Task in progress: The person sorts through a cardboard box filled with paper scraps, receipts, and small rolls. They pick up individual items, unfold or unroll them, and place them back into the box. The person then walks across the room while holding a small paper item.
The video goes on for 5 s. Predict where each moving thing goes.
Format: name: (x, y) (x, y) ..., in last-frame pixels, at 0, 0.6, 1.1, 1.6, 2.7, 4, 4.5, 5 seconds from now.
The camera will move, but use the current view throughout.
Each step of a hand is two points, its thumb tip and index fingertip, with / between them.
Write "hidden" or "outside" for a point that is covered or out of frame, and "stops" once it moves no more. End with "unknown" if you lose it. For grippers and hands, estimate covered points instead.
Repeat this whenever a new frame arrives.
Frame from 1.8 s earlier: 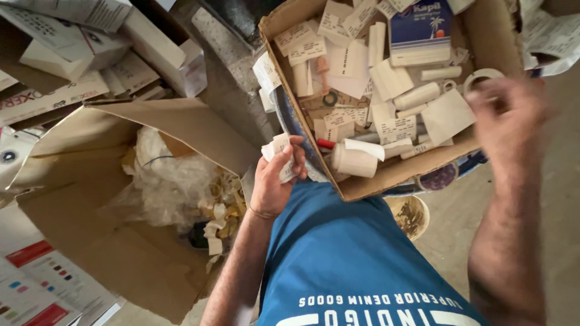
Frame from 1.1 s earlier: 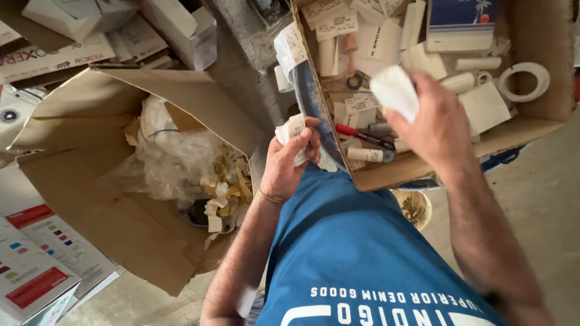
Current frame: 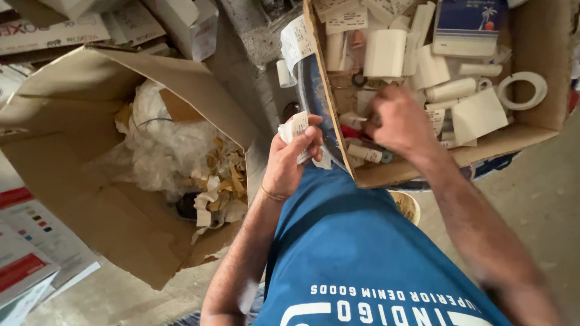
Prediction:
folded bunch of white labels: (295, 129) (295, 132) (296, 135) (308, 133) (353, 148) (352, 144) (284, 122) (290, 127)
small tight roll of printed labels: (364, 153) (366, 147) (367, 143) (357, 145) (391, 149) (393, 138) (395, 137) (408, 135)
white printed label slip: hidden hidden hidden hidden hidden hidden (355, 152) (375, 144)
left hand: (310, 131)/(318, 121) (313, 135)/(318, 124) (316, 140)/(318, 128) (328, 139)/(332, 127) (374, 154)/(376, 155) (374, 155)/(373, 152) (301, 123)/(306, 121) (307, 128)/(312, 126)
right hand: (367, 123)/(373, 114) (359, 153)/(377, 139) (385, 143)/(388, 136) (378, 146)/(380, 147) (429, 146)/(408, 136) (410, 145)/(406, 119) (386, 147)/(385, 133) (367, 141)/(352, 123)

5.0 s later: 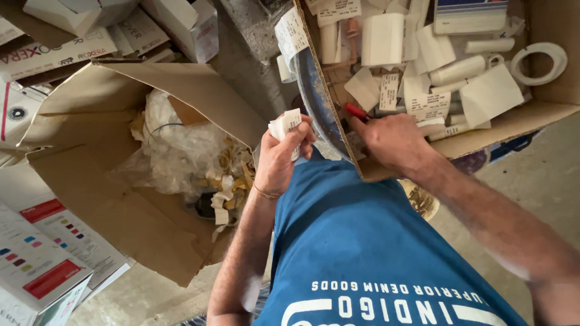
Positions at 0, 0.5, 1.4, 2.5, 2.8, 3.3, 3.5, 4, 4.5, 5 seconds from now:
folded bunch of white labels: (286, 126) (292, 135) (350, 129) (287, 122) (293, 121) (382, 158) (374, 156) (374, 163) (370, 165) (354, 166)
small tight roll of printed labels: (415, 121) (430, 117) (373, 137) stops
white printed label slip: (377, 135) (399, 124) (524, 134) hidden hidden hidden hidden hidden hidden hidden
curled strip of printed labels: hidden hidden hidden (411, 133) (408, 134) (402, 133) (404, 145) (408, 153) (410, 154) (402, 157)
left hand: (303, 126)/(308, 123) (311, 135)/(314, 131) (373, 134)/(371, 129) (307, 121)/(309, 118) (313, 122)/(314, 119) (392, 175)/(400, 114) (386, 174)/(392, 113) (388, 186)/(393, 124) (385, 188)/(389, 125) (378, 188)/(379, 127)
right hand: (370, 133)/(353, 115) (398, 133)/(401, 127) (525, 148)/(536, 146) (422, 130)/(421, 105) (422, 126)/(418, 122) (401, 138)/(395, 131) (411, 142)/(400, 137) (435, 137)/(410, 140) stops

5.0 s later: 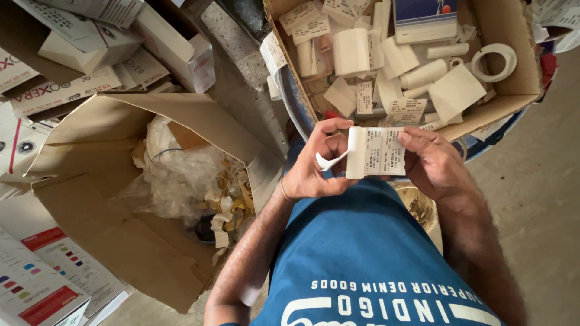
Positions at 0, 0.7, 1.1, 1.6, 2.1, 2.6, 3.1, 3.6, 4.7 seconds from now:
folded bunch of white labels: (330, 161) (331, 161) (317, 136) (321, 138) (321, 130) (326, 129) (327, 139) (167, 190) (283, 132)
curled strip of printed labels: (375, 151) (370, 151) (363, 153) (362, 153) (362, 149) (365, 149) (377, 148) (189, 172) (178, 181)
left hand: (353, 180)/(349, 123) (342, 172)/(352, 129) (334, 138)/(340, 131) (334, 140)/(340, 136) (338, 131)/(344, 129) (338, 134)/(345, 129) (349, 143)/(354, 134) (176, 182)/(173, 183) (303, 130)/(303, 132)
right hand: (406, 134)/(385, 137) (366, 154)/(369, 145) (365, 160)/(364, 134) (365, 155)/(365, 133) (371, 146)/(368, 130) (370, 157)/(365, 135) (405, 165)/(380, 140) (378, 133)/(368, 118) (382, 114)/(376, 113)

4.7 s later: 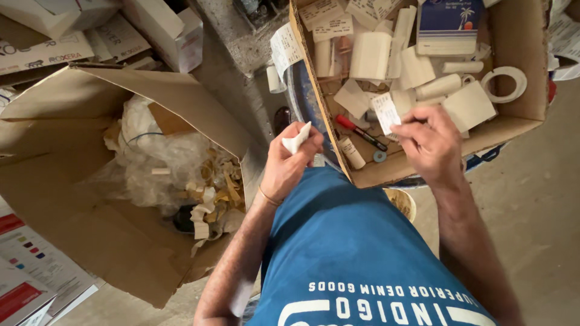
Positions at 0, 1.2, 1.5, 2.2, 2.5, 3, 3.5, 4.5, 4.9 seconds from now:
folded bunch of white labels: (296, 139) (227, 151) (342, 140) (341, 142) (342, 143) (343, 146) (347, 146) (299, 145) (300, 148)
narrow printed label: (386, 113) (399, 134) stops
square printed double label: hidden (428, 119) (399, 149) (383, 152) (384, 154) (393, 147) (397, 140) (389, 120) (365, 137)
left hand: (319, 139)/(318, 141) (249, 140)/(245, 138) (370, 149)/(365, 138) (370, 150)/(354, 148) (372, 151)/(357, 149) (339, 134)/(362, 124) (345, 144)/(347, 132) (296, 141)/(303, 124) (298, 143)/(309, 140)
right hand: (399, 129)/(395, 128) (427, 124)/(430, 116) (414, 143)/(405, 131) (415, 148)/(400, 137) (405, 158)/(397, 137) (412, 151)/(415, 130) (416, 144)/(432, 128) (397, 130)/(397, 122) (405, 136)/(406, 124)

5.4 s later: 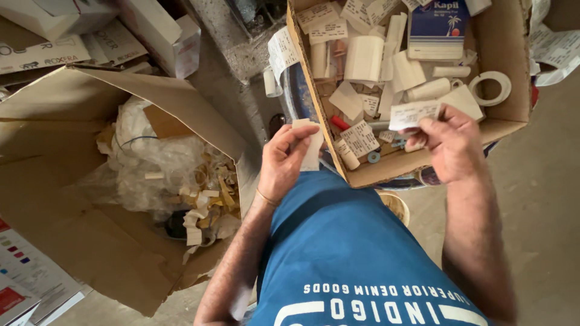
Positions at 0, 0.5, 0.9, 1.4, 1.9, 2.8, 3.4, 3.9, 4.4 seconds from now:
folded bunch of white labels: (308, 143) (338, 139) (345, 155) (349, 157) (355, 153) (340, 150) (335, 139) (354, 142) (347, 145)
narrow printed label: (414, 115) (371, 138) (375, 139) (375, 138) (521, 150) (475, 152) stops
narrow printed label: (389, 100) (389, 100) (389, 100) (389, 100) (389, 100) (389, 100) (382, 124) (389, 130) (381, 137)
left hand: (309, 139)/(317, 130) (349, 141)/(348, 135) (357, 153)/(352, 151) (359, 154)/(352, 153) (365, 150)/(366, 143) (344, 146)/(351, 140) (339, 137)/(346, 129) (370, 148)/(368, 140) (362, 144)/(358, 143)
right hand: (426, 120)/(418, 115) (385, 142)/(378, 141) (392, 133)/(386, 135) (385, 140)/(381, 136) (528, 152)/(537, 151) (382, 109)/(408, 98) (396, 130)/(393, 124) (395, 140)/(393, 134) (386, 147)/(378, 145)

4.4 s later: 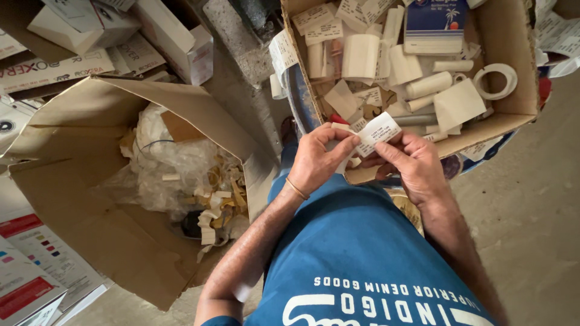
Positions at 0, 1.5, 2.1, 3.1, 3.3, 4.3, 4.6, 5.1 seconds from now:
folded bunch of white labels: (342, 143) (318, 153) (345, 166) (302, 149) (298, 143) (299, 122) (300, 129) (306, 130)
narrow printed label: (376, 134) (352, 145) (373, 170) (405, 122) (369, 134) hidden hidden hidden
small printed label scrap: (369, 96) (369, 96) (369, 96) (369, 96) (369, 96) (368, 98) (377, 94) (400, 92)
left hand: (356, 141)/(353, 141) (334, 152)/(330, 154) (364, 174)/(353, 173) (311, 144)/(312, 139) (306, 138)/(308, 133) (311, 125)/(312, 119) (311, 127)/(312, 119) (317, 130)/(318, 123)
right hand: (381, 144)/(373, 142) (363, 152)/(364, 143) (391, 172)/(396, 169) (411, 133)/(415, 115) (374, 140)/(380, 121) (371, 107)/(378, 87) (381, 106)/(391, 100) (404, 105)/(407, 102)

